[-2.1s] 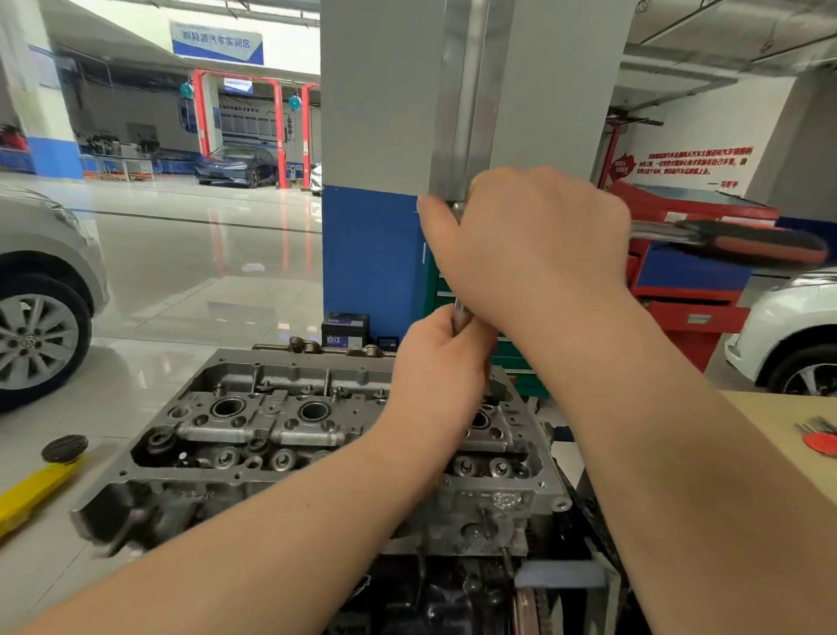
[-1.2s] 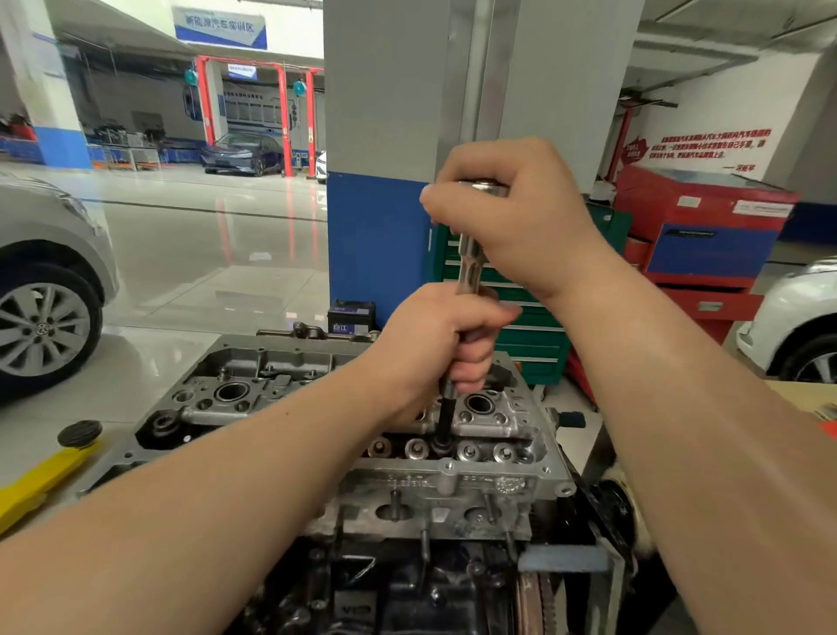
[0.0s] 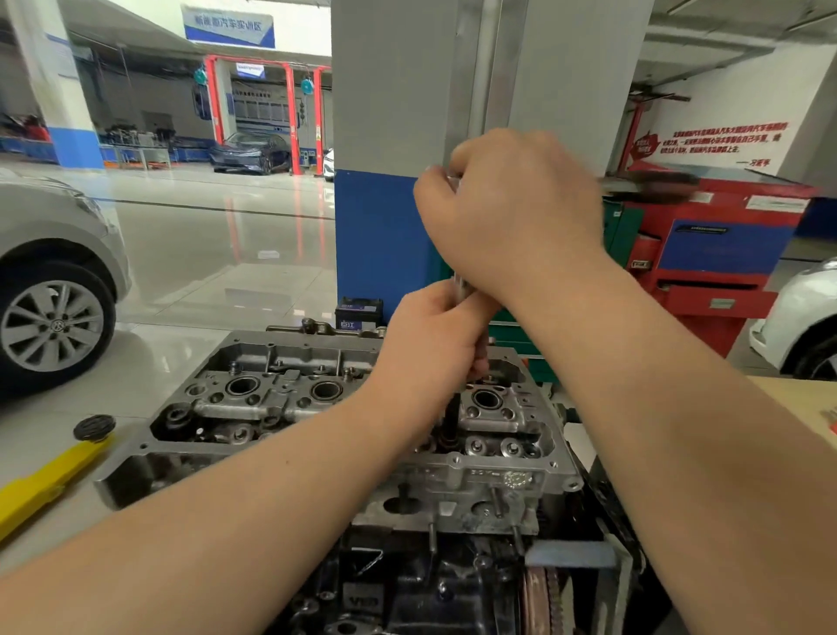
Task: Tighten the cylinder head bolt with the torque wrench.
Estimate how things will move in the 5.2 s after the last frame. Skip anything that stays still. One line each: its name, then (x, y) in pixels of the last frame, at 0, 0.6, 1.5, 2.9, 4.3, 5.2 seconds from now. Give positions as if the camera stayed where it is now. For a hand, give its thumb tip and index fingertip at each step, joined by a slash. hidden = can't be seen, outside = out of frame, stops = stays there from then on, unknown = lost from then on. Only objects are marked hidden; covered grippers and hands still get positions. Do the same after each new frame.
ratchet torque wrench with red-black grip and socket extension: (612, 186) (646, 198) (483, 249) (647, 202) (478, 249) (625, 199)
left hand: (491, 297)/(473, 335) (505, 305)/(480, 341) (525, 316)/(469, 338) (489, 323)/(468, 346) (524, 298)/(474, 318) (501, 313)/(466, 339)
right hand: (446, 164)/(483, 205) (460, 162)/(504, 203) (442, 184)/(453, 216) (455, 165)/(497, 203) (431, 186)/(453, 218) (448, 177)/(486, 207)

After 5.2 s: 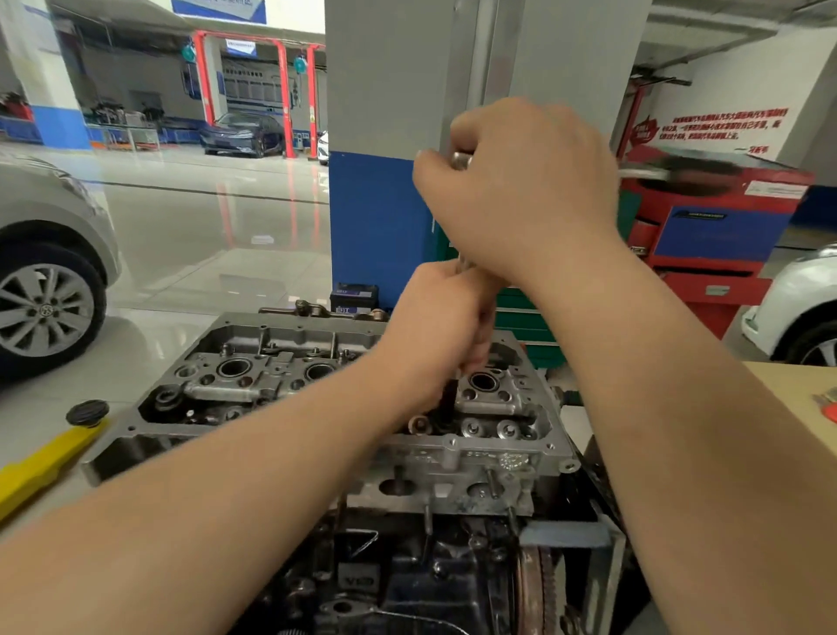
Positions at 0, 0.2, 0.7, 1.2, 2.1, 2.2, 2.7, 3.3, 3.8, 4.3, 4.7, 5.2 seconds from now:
ratchet torque wrench with red-black grip and socket extension: (629, 172) (461, 230) (482, 229) (481, 229) (640, 183) (625, 174) (631, 180) (620, 167) (632, 175) (629, 180) (602, 167) (606, 171)
left hand: (498, 293)/(462, 319) (513, 277)/(464, 317) (521, 280)/(465, 304) (505, 298)/(460, 305) (479, 307)/(464, 319) (482, 302)/(459, 317) (500, 308)/(483, 309) (474, 302)/(455, 306) (471, 318)/(454, 321) (469, 308)/(458, 319) (470, 303)/(472, 315) (478, 291)/(489, 306)
right hand: (445, 149)/(484, 182) (414, 156)/(435, 197) (440, 136)/(452, 190) (424, 143)/(449, 196) (422, 131)/(480, 184) (413, 137)/(481, 186) (444, 147)/(477, 175) (420, 148)/(469, 184) (438, 148)/(481, 189) (447, 154)/(476, 179) stops

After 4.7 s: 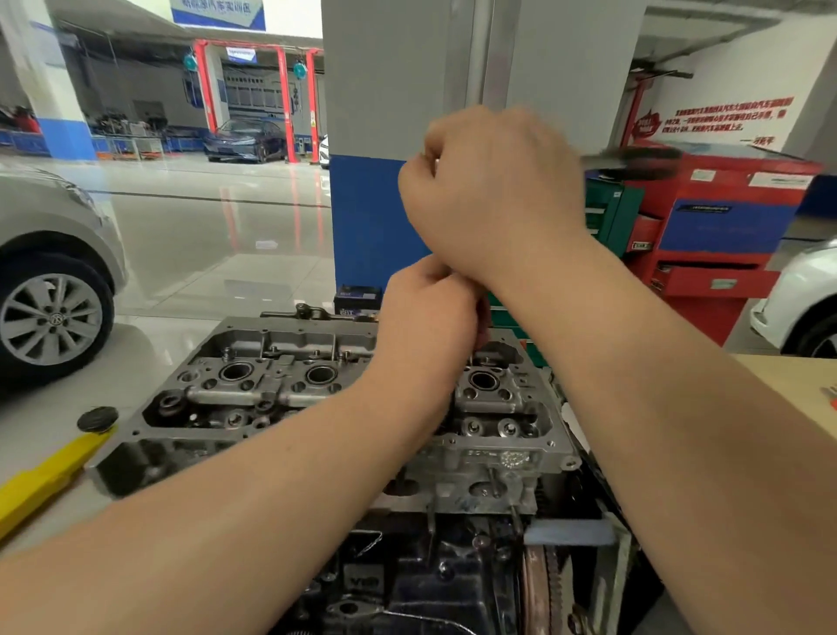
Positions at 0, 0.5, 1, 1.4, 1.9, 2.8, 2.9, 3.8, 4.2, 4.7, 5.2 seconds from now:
ratchet torque wrench with red-black grip and socket extension: (595, 162) (599, 166) (585, 166) (458, 230) (471, 235) (617, 178) (458, 259) (616, 181) (585, 169) (578, 165) (569, 162)
left hand: (468, 302)/(469, 314) (474, 289)/(486, 304) (472, 280)/(472, 304) (497, 266)/(454, 295) (512, 281)/(459, 305) (470, 312)/(446, 321) (499, 301)/(452, 311) (456, 306)/(454, 317) (471, 301)/(465, 325) (467, 300)/(467, 318) (482, 299)/(472, 320)
right hand: (432, 156)/(467, 186) (438, 153)/(467, 184) (422, 153)/(454, 189) (416, 161)/(444, 204) (410, 156)/(444, 204) (409, 160)/(460, 187) (402, 158)/(447, 196) (423, 160)/(460, 190) (422, 155)/(453, 190) (414, 152)/(448, 191) (413, 153)/(454, 198)

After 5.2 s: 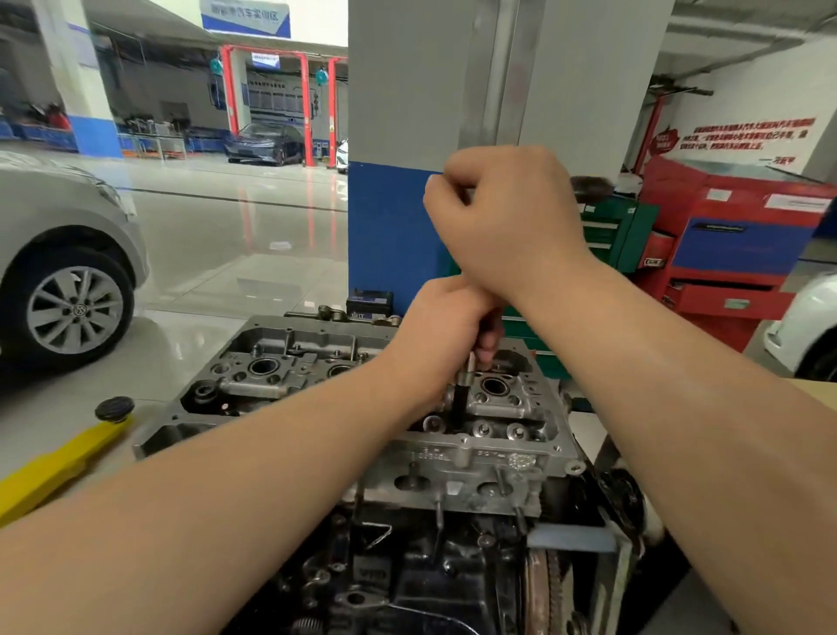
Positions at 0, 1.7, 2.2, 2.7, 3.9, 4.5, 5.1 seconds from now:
ratchet torque wrench with red-black grip and socket extension: (583, 189) (473, 292) (473, 303) (497, 273) (391, 224) (379, 242) (363, 214)
left hand: (497, 309)/(488, 328) (573, 142)/(548, 99) (537, 126)/(541, 122) (484, 173)/(479, 179) (405, 263)/(421, 290) (396, 279)/(396, 312) (401, 237)/(381, 261)

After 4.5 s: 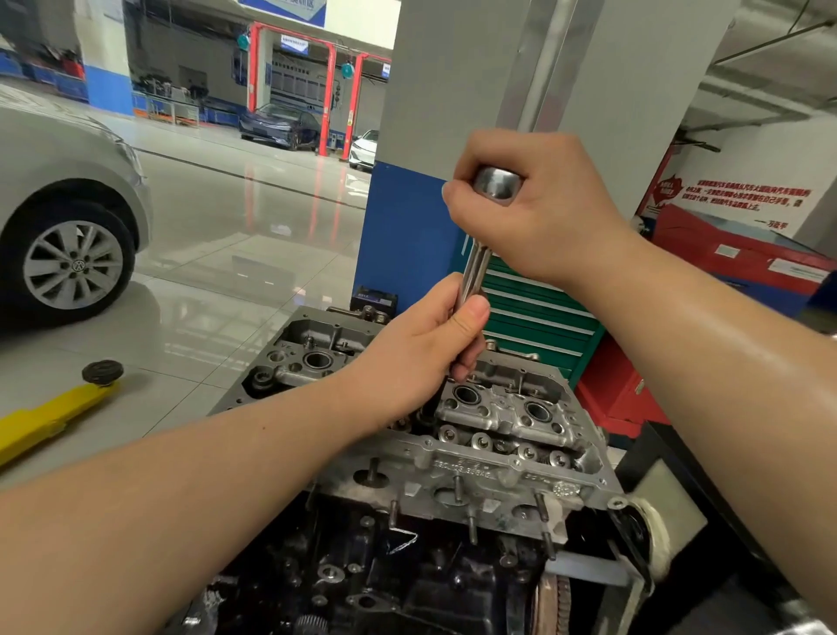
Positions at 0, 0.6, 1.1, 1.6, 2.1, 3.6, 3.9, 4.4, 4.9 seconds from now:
ratchet torque wrench with red-black grip and socket extension: (477, 262) (471, 234) (631, 204) (640, 212) (631, 210) (628, 214) (621, 212) (621, 216) (623, 221)
left hand: (487, 300)/(473, 329) (499, 260)/(476, 280) (483, 283)/(483, 291) (488, 294)/(471, 304) (479, 297)/(463, 322) (468, 314)/(467, 324) (478, 308)/(470, 317) (482, 292)/(478, 309) (481, 291)/(481, 305)
right hand: (454, 183)/(463, 199) (434, 167)/(466, 203) (440, 167)/(475, 204) (428, 170)/(480, 203) (426, 165)/(473, 200) (441, 164)/(481, 195) (461, 163)/(487, 196) (472, 163)/(492, 193) (473, 166)/(493, 199)

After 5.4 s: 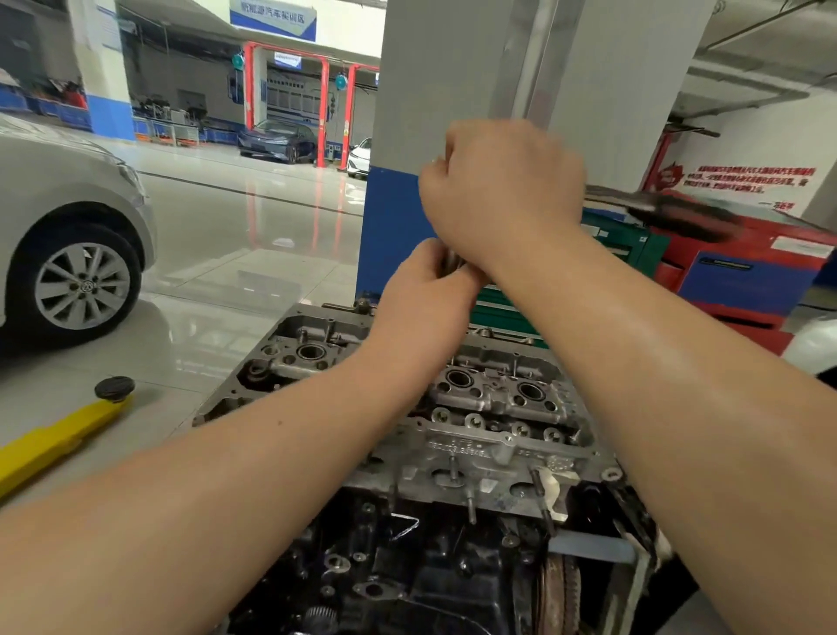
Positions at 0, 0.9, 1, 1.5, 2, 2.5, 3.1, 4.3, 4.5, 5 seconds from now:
ratchet torque wrench with red-black grip and socket extension: (596, 194) (451, 232) (441, 254) (435, 302) (459, 247) (448, 231) (553, 177) (444, 212) (457, 218) (449, 218)
left hand: (481, 272)/(470, 278) (491, 269)/(456, 294) (469, 271)/(451, 270) (464, 272)/(456, 293) (489, 276)/(464, 292) (481, 263)/(458, 292) (466, 279)/(437, 297) (473, 280)/(442, 300) (474, 277)/(448, 308) (472, 296)/(455, 322)
right hand: (450, 152)/(468, 173) (423, 147)/(441, 186) (428, 149)/(449, 179) (415, 141)/(441, 177) (439, 139)/(455, 191) (408, 138)/(430, 191) (412, 147)/(447, 186) (440, 158)/(440, 152) (483, 177)/(467, 151) (485, 169)/(487, 142)

